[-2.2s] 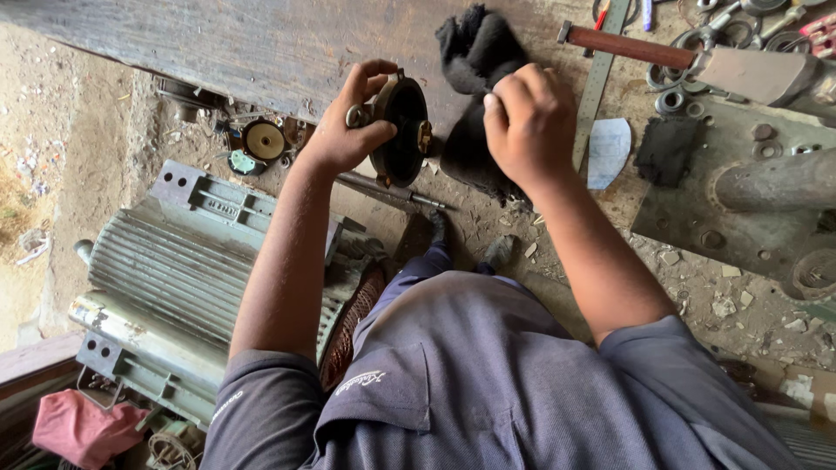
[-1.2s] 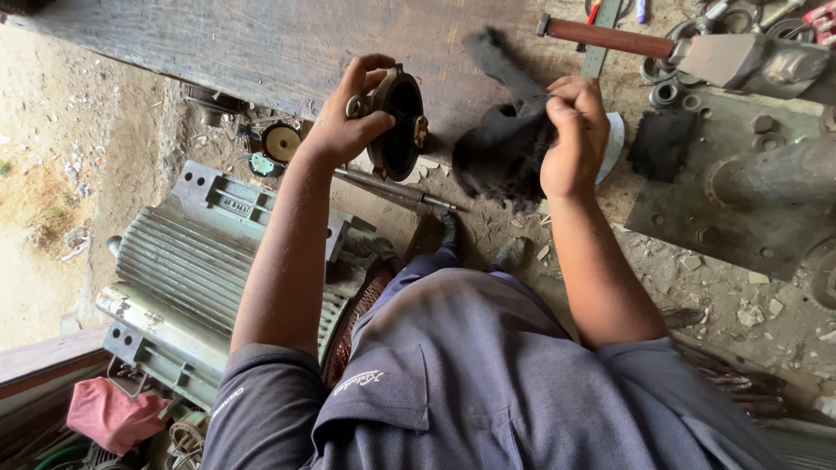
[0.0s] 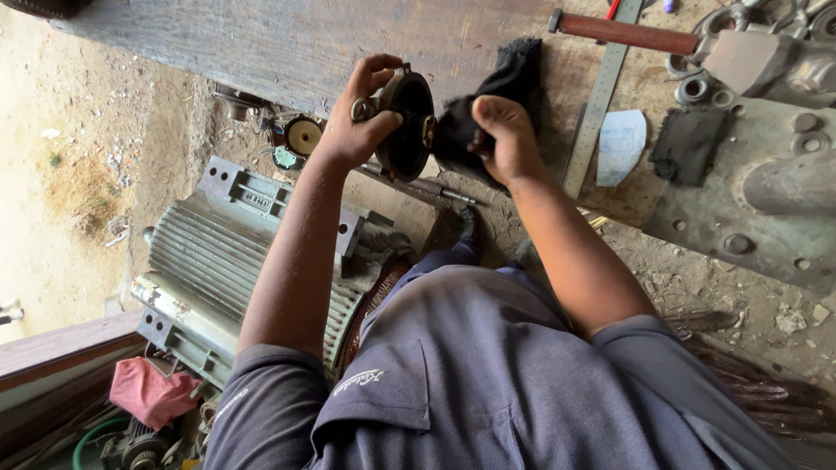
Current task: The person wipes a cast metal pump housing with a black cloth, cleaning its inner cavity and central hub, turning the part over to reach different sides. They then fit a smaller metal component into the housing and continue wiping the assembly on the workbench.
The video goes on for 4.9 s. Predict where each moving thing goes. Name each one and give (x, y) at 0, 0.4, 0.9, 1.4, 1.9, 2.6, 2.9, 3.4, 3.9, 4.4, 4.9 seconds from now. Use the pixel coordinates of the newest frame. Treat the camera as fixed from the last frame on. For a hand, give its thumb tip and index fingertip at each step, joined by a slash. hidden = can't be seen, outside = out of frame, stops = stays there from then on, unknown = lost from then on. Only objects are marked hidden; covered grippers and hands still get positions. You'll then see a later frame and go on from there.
round cast metal pump housing: (402, 125) (395, 119) (399, 117) (401, 118) (402, 110) (385, 117) (384, 114) (397, 103) (388, 114) (392, 114) (397, 109)
black wiping cloth: (486, 111) (468, 131) (465, 134) (473, 149) (470, 135) (508, 128) (483, 111) (474, 121) (450, 131) (479, 93) (472, 110)
left hand: (393, 121)/(395, 57) (386, 112)/(398, 61) (392, 116)/(401, 75) (395, 114)/(408, 75) (399, 115)/(410, 71) (366, 96)/(373, 69) (370, 93)/(377, 67) (394, 78)/(392, 57) (377, 91)/(378, 69) (381, 92)/(381, 70) (391, 81)/(388, 62)
right hand: (480, 97)/(477, 122) (426, 232)/(450, 211) (398, 171)/(420, 177) (443, 224)/(457, 211) (379, 176)/(405, 179) (503, 153)/(525, 128) (418, 191)/(446, 183) (425, 212)/(439, 191) (433, 86)/(445, 61) (497, 127)/(517, 120) (487, 83)/(502, 47)

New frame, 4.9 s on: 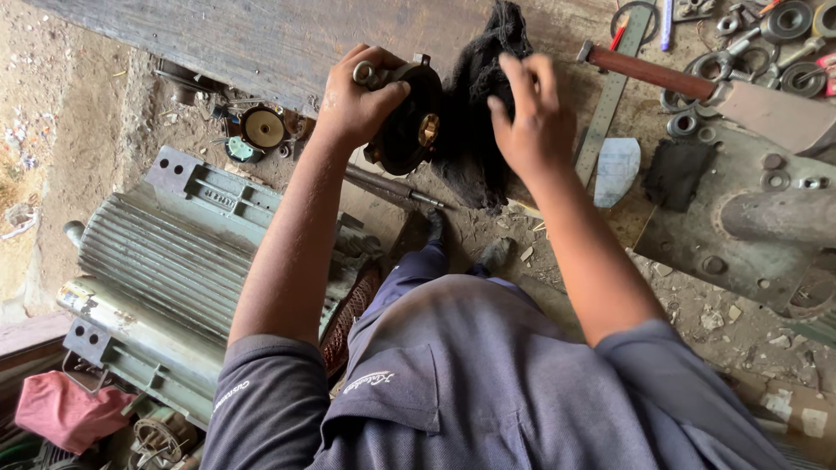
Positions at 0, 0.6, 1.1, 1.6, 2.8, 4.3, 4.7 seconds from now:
round cast metal pump housing: (405, 117) (396, 119) (376, 83) (376, 95) (391, 94) (385, 101) (380, 104)
black wiping cloth: (477, 124) (488, 112) (491, 137) (491, 143) (492, 145) (474, 143) (475, 152)
left hand: (402, 89)/(398, 69) (376, 72)/(389, 73) (362, 24)/(371, 26) (374, 71)/(376, 47) (395, 89)/(387, 53) (381, 81)/(383, 52) (372, 80)/(373, 65)
right hand: (492, 99)/(512, 67) (547, 33)/(548, 20) (417, 109)/(416, 102) (412, 111)/(418, 103) (422, 121)/(434, 97) (402, 138)/(406, 111) (410, 123)/(406, 109)

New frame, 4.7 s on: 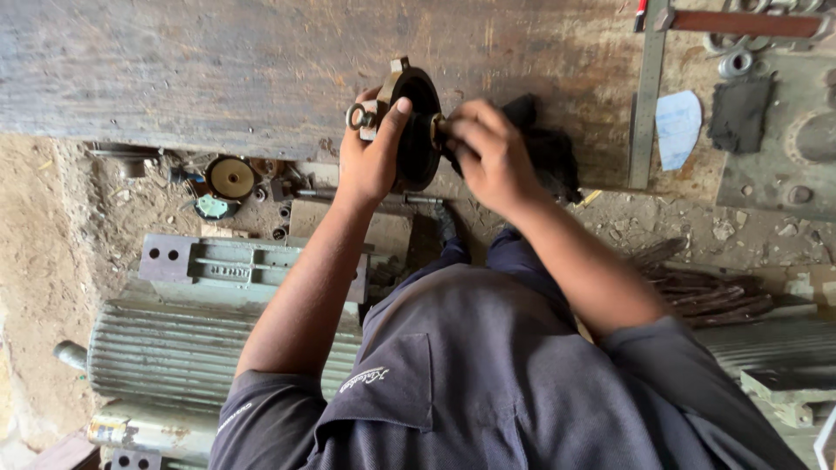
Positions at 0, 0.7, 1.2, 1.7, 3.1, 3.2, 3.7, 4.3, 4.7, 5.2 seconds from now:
round cast metal pump housing: (411, 128) (415, 131) (419, 129) (437, 130) (451, 129) (452, 127) (461, 130) (471, 126) (475, 124) (483, 117)
black wiping cloth: (538, 151) (519, 172) (469, 149) (485, 165) (481, 193) stops
left hand: (402, 105)/(390, 88) (407, 112)/(397, 98) (417, 112)/(404, 99) (383, 126)/(419, 94) (447, 141)/(453, 138) (448, 141)/(454, 136) (460, 135)/(465, 135) (463, 140)/(466, 151) (474, 137)/(469, 155) (470, 131)/(473, 146)
right hand: (457, 141)/(452, 127) (451, 148)/(451, 135) (459, 141)/(461, 124) (485, 143)/(483, 128) (437, 169)/(441, 83) (440, 170)/(444, 85) (454, 170)/(451, 87) (475, 173)/(468, 87) (483, 172)/(480, 81) (494, 163)/(495, 70)

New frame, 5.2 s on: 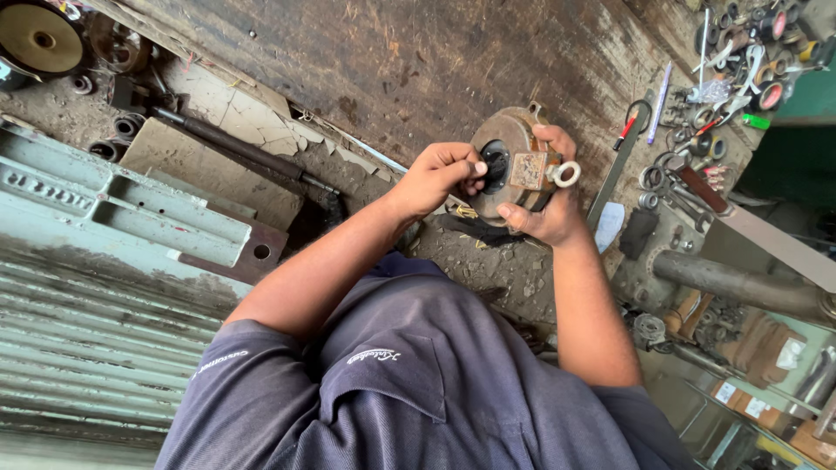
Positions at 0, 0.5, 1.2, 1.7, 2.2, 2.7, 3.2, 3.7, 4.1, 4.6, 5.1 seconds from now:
round cast metal pump housing: (512, 164) (515, 170) (522, 167) (523, 169) (520, 167) (516, 165) (503, 161) (504, 158) (498, 158) (494, 155) (480, 155)
left hand: (479, 165)/(474, 179) (493, 187)/(479, 180) (496, 187)/(490, 176) (491, 190)/(489, 177) (493, 182)/(494, 168) (484, 163)/(487, 155) (481, 145)/(479, 135) (477, 148)/(465, 141) (471, 145)/(458, 138) (458, 152)/(444, 156) (489, 182)/(474, 95)
right hand: (503, 208)/(542, 132) (504, 209)/(543, 131) (513, 204)/(555, 127) (516, 204)/(555, 130) (515, 204)/(553, 127) (506, 202)/(545, 126) (488, 197)/(526, 120) (492, 194)/(530, 118) (481, 196)/(521, 119) (471, 190)/(512, 112) (456, 170)/(510, 102)

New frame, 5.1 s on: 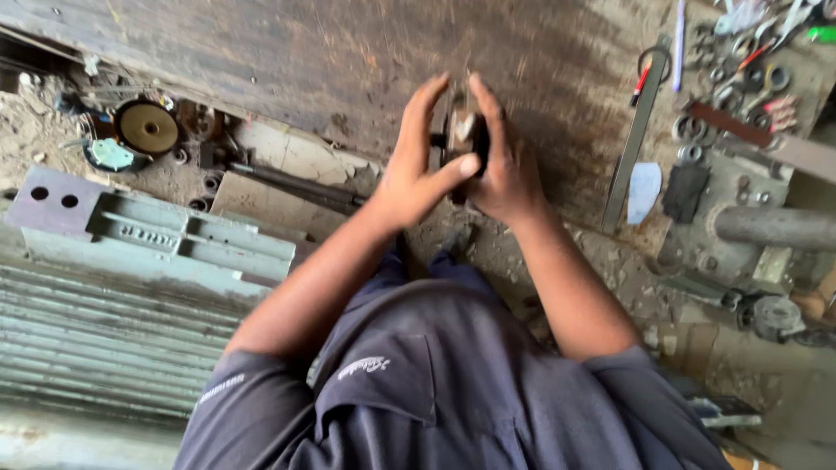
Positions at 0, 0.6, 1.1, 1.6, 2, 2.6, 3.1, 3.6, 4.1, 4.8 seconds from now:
round cast metal pump housing: (460, 138) (441, 134) (435, 134) (411, 132) (408, 113) (386, 71) (390, 99) (430, 128) (480, 139) (427, 112)
black wiping cloth: (468, 196) (495, 165) (551, 191) (550, 201) (527, 219) (530, 231) (536, 243) (556, 236) (590, 250) (580, 251)
left hand: (471, 163)/(440, 83) (435, 125)/(444, 75) (403, 88)/(425, 74) (355, 76)/(389, 77) (344, 60)/(381, 79) (35, 20)/(235, 28) (100, 67)/(276, 59) (394, 68)/(416, 73) (495, 87)/(476, 77) (430, 57)/(408, 69)
right hand: (443, 158)/(479, 81) (462, 165)/(482, 134) (529, 174)/(523, 141) (557, 203)/(574, 176) (524, 216)/(531, 187) (527, 220)/(538, 196) (534, 228)/(549, 204) (550, 214)/(555, 196) (578, 233)/(588, 220) (579, 232)/(587, 222)

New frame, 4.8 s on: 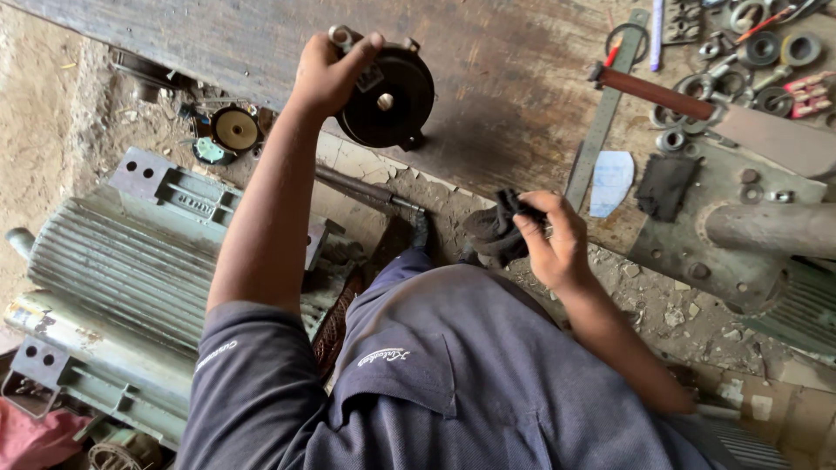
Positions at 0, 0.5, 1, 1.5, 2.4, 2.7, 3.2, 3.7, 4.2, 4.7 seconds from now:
round cast metal pump housing: (384, 97) (385, 109) (388, 97) (387, 98) (405, 96) (403, 92) (403, 99) (409, 94) (411, 109) (410, 110)
black wiping cloth: (502, 230) (454, 177) (375, 129) (391, 163) (304, 155) (331, 123) (341, 167) (339, 157) (390, 203) (362, 189)
left hand: (376, 44)/(368, 58) (334, 88)/(362, 89) (354, 82)/(380, 84) (353, 77)/(383, 82) (361, 61)/(388, 87) (363, 63)/(389, 82) (372, 62)/(397, 79) (383, 68)/(410, 82) (398, 77)/(416, 80) (384, 62)/(396, 83)
right hand: (518, 215)/(524, 205) (497, 159)/(479, 154) (376, 110)/(377, 86) (396, 115)/(382, 105) (331, 120)/(315, 99) (330, 126)/(323, 106) (361, 169)/(349, 158) (362, 148)/(360, 133) (435, 195)/(434, 180) (399, 189)/(399, 164)

